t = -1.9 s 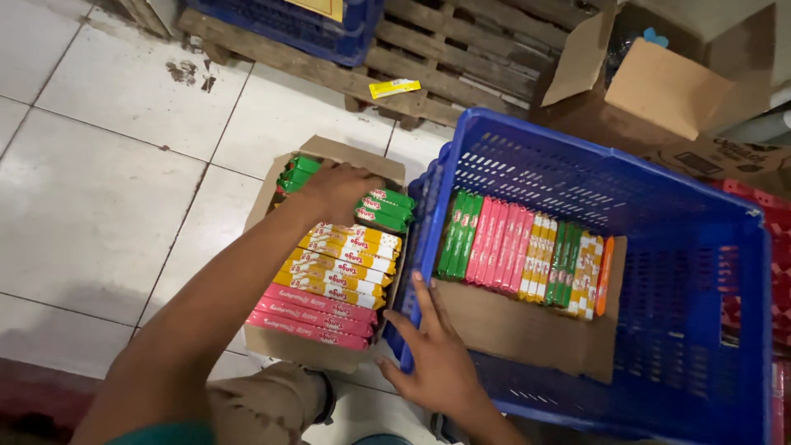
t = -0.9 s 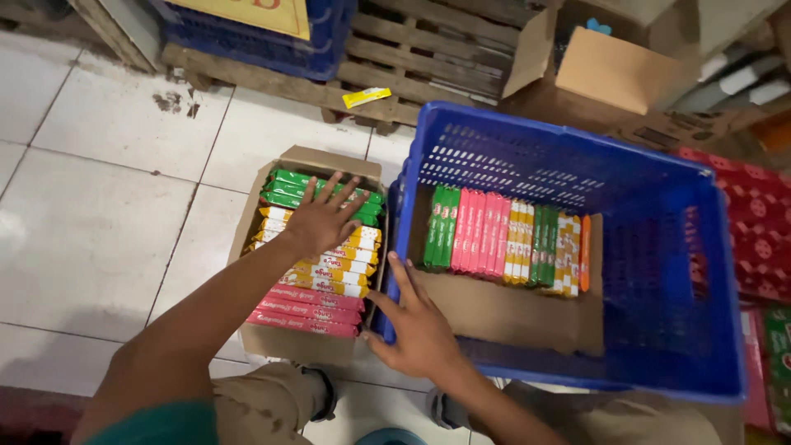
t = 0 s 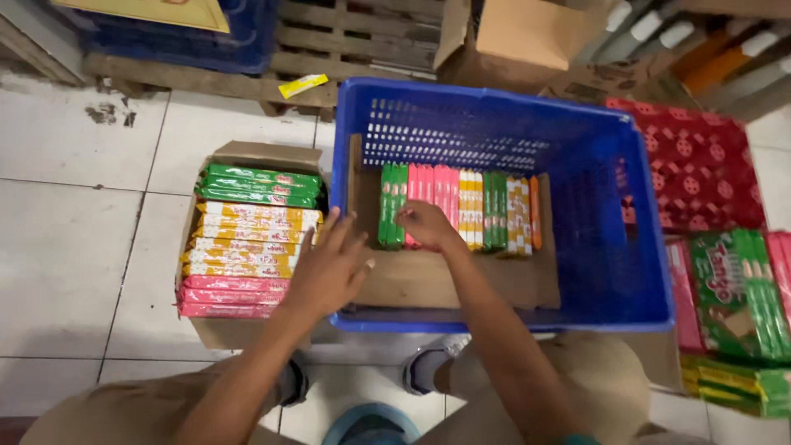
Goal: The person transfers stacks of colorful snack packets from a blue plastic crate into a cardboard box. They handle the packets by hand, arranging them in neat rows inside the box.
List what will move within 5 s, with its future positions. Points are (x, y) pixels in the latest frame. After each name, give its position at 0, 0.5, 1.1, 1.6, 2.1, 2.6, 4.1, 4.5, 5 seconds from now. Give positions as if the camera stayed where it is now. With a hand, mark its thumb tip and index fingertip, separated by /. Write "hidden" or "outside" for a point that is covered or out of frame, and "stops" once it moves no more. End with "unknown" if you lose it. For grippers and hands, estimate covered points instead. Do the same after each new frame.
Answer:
stack of green Tango wafer packets: (393, 205) (394, 203) (387, 196) (392, 198) (351, 203) (182, 175) (205, 201) (199, 196) (202, 193)
left hand: (365, 266)/(362, 236) (362, 269)/(358, 247) (361, 262)/(356, 249) (366, 262)/(363, 241) (332, 210)/(355, 193) (205, 198)/(170, 179) (195, 214)/(204, 197) (226, 210)/(183, 165) (227, 221)/(199, 173)
right hand: (393, 220)/(395, 213) (380, 225)/(386, 196) (363, 218)/(364, 198) (388, 194)/(392, 169) (364, 228)/(383, 152) (309, 336)/(304, 302) stops

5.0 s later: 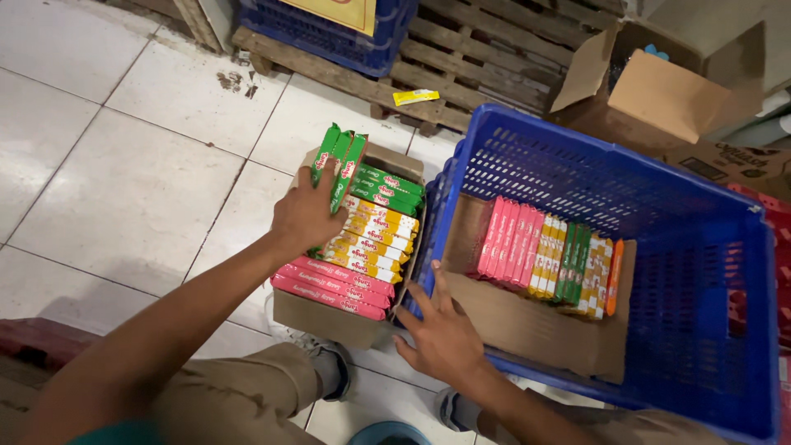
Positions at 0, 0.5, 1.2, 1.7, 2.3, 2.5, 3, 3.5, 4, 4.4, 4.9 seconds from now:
stack of green Tango wafer packets: (334, 179) (336, 178) (323, 189) (347, 180) (368, 156) (364, 165) (370, 174) (370, 169) stops
left hand: (345, 210)/(332, 160) (347, 209)/(332, 158) (341, 198)/(311, 161) (342, 215)/(370, 158) (352, 185)/(395, 162) (362, 195)/(392, 161) (358, 198)/(381, 158) (398, 203)/(408, 152) (468, 276)/(464, 264) (457, 281)/(453, 264) (463, 273)/(459, 263)
right hand: (393, 338)/(395, 308) (394, 337)/(397, 309) (393, 338)/(396, 309) (394, 338)/(395, 309) (394, 340)/(396, 309) (393, 341)/(395, 308) (392, 339)/(395, 307) (392, 341)/(395, 304) (512, 251)/(514, 250) (490, 250)/(505, 254) (466, 244)/(500, 220)

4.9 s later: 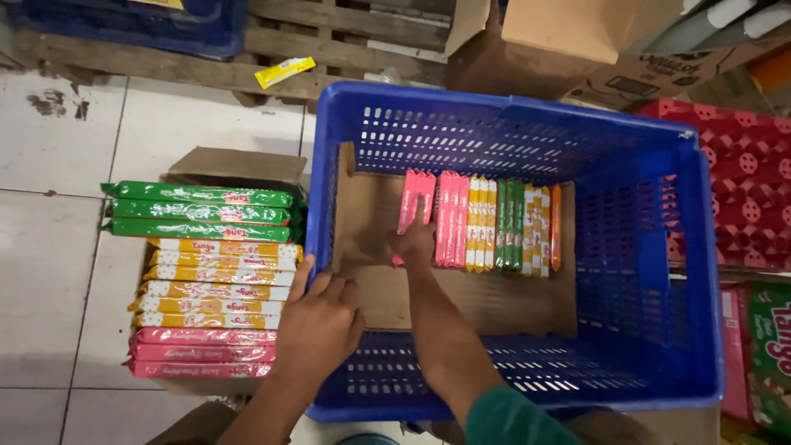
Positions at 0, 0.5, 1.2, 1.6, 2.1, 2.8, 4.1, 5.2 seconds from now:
stack of pink Tango wafer packets: (415, 215) (425, 221) (264, 372) (154, 305) (197, 271) (193, 267) (189, 262) (189, 262)
left hand: (357, 305)/(351, 294) (361, 302)/(353, 283) (266, 425)/(198, 271) (162, 341)/(175, 244) (214, 297)/(212, 241) (230, 293)/(209, 215) (385, 340)/(353, 294) (370, 324)/(351, 286)
right hand: (390, 231)/(421, 195) (427, 217)/(429, 198) (311, 381)/(340, 260) (298, 390)/(291, 331) (286, 400)/(284, 340) (286, 401)/(285, 339) (437, 231)/(464, 217) (454, 217)/(451, 201)

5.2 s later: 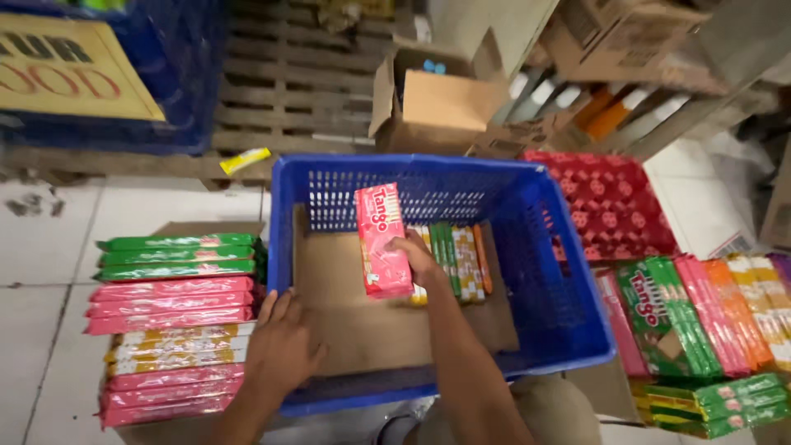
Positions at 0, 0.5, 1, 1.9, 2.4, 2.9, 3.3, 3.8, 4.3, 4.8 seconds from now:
stack of pink Tango wafer packets: (384, 240) (319, 277) (138, 358) (170, 345) (170, 346) (169, 348) (155, 350) stops
stack of yellow-white Tango wafer packets: (420, 253) (420, 253) (420, 253) (420, 253) (420, 253) (420, 253) (420, 253) (416, 258) (413, 257) (405, 271)
left hand: (328, 345)/(309, 317) (277, 296)/(284, 262) (155, 402)/(136, 326) (180, 369)/(190, 323) (191, 373)/(194, 320) (210, 373)/(201, 316) (264, 356)/(265, 306) (334, 356)/(317, 331) (330, 352)/(322, 330) (324, 352)/(314, 329)
right hand: (387, 249)/(384, 239) (326, 312)/(338, 256) (282, 380)/(281, 335) (273, 388)/(266, 341) (272, 391)/(264, 343) (262, 425)/(257, 342) (283, 380)/(281, 320) (405, 284)/(418, 279) (399, 265)/(428, 257) (399, 265)/(415, 268)

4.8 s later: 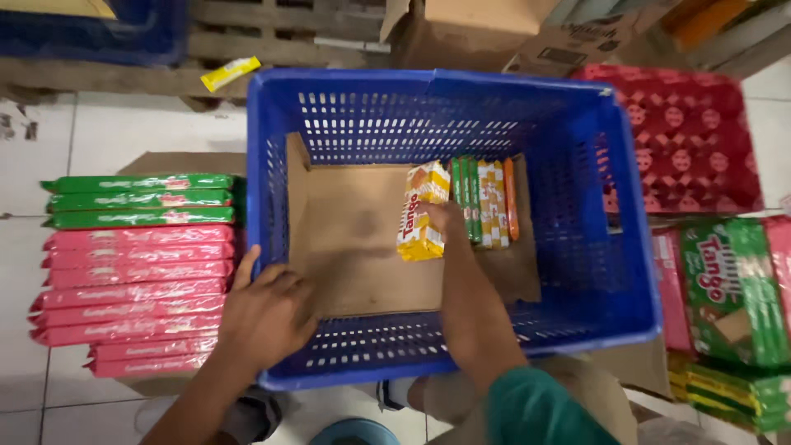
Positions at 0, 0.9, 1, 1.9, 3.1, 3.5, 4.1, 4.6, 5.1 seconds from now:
stack of yellow-white Tango wafer packets: (423, 211) (193, 375) (141, 410) (158, 344) stops
open cardboard box of wafer packets: (151, 274) (151, 274) (151, 274) (151, 274) (151, 274) (170, 297) (166, 285) (131, 299) (123, 307)
left hand: (321, 313)/(310, 286) outside/(139, 335) outside/(99, 356) (168, 362)/(175, 321) (66, 365)/(118, 355) (38, 355)/(109, 350) (64, 339)/(94, 341) (77, 337)/(105, 356) (26, 345)/(27, 323)
right hand: (415, 207)/(434, 209) (241, 412)/(238, 308) (237, 426)/(231, 321) (241, 397)/(231, 309) (249, 390)/(216, 354) (243, 444)/(178, 395) (211, 383)/(177, 360) (201, 383)/(173, 360) (207, 380)/(178, 358)

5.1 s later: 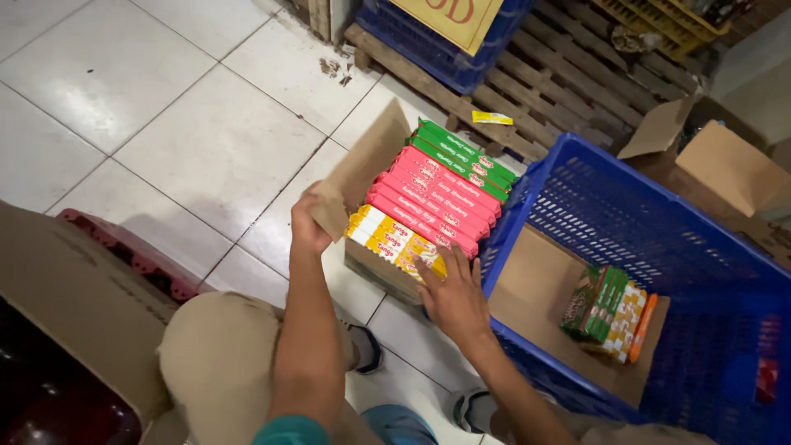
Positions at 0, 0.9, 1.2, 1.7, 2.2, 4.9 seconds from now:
stack of dark green Tango wafer packets: (598, 303) (598, 303) (598, 303) (598, 303) (598, 303) (586, 284)
open cardboard box of wafer packets: (414, 210) (443, 194) (436, 205) (439, 194) (439, 194) (447, 189)
left hand: (327, 195)/(328, 184) (388, 271)/(392, 192) (387, 273)/(388, 196) (379, 271)/(383, 199) (388, 268)/(391, 190) (438, 277)/(425, 243)
right hand: (420, 291)/(416, 263) (432, 262)/(434, 236) (472, 139)/(482, 156) (482, 121)/(491, 143) (456, 164)/(477, 143) (580, 288)/(577, 295)

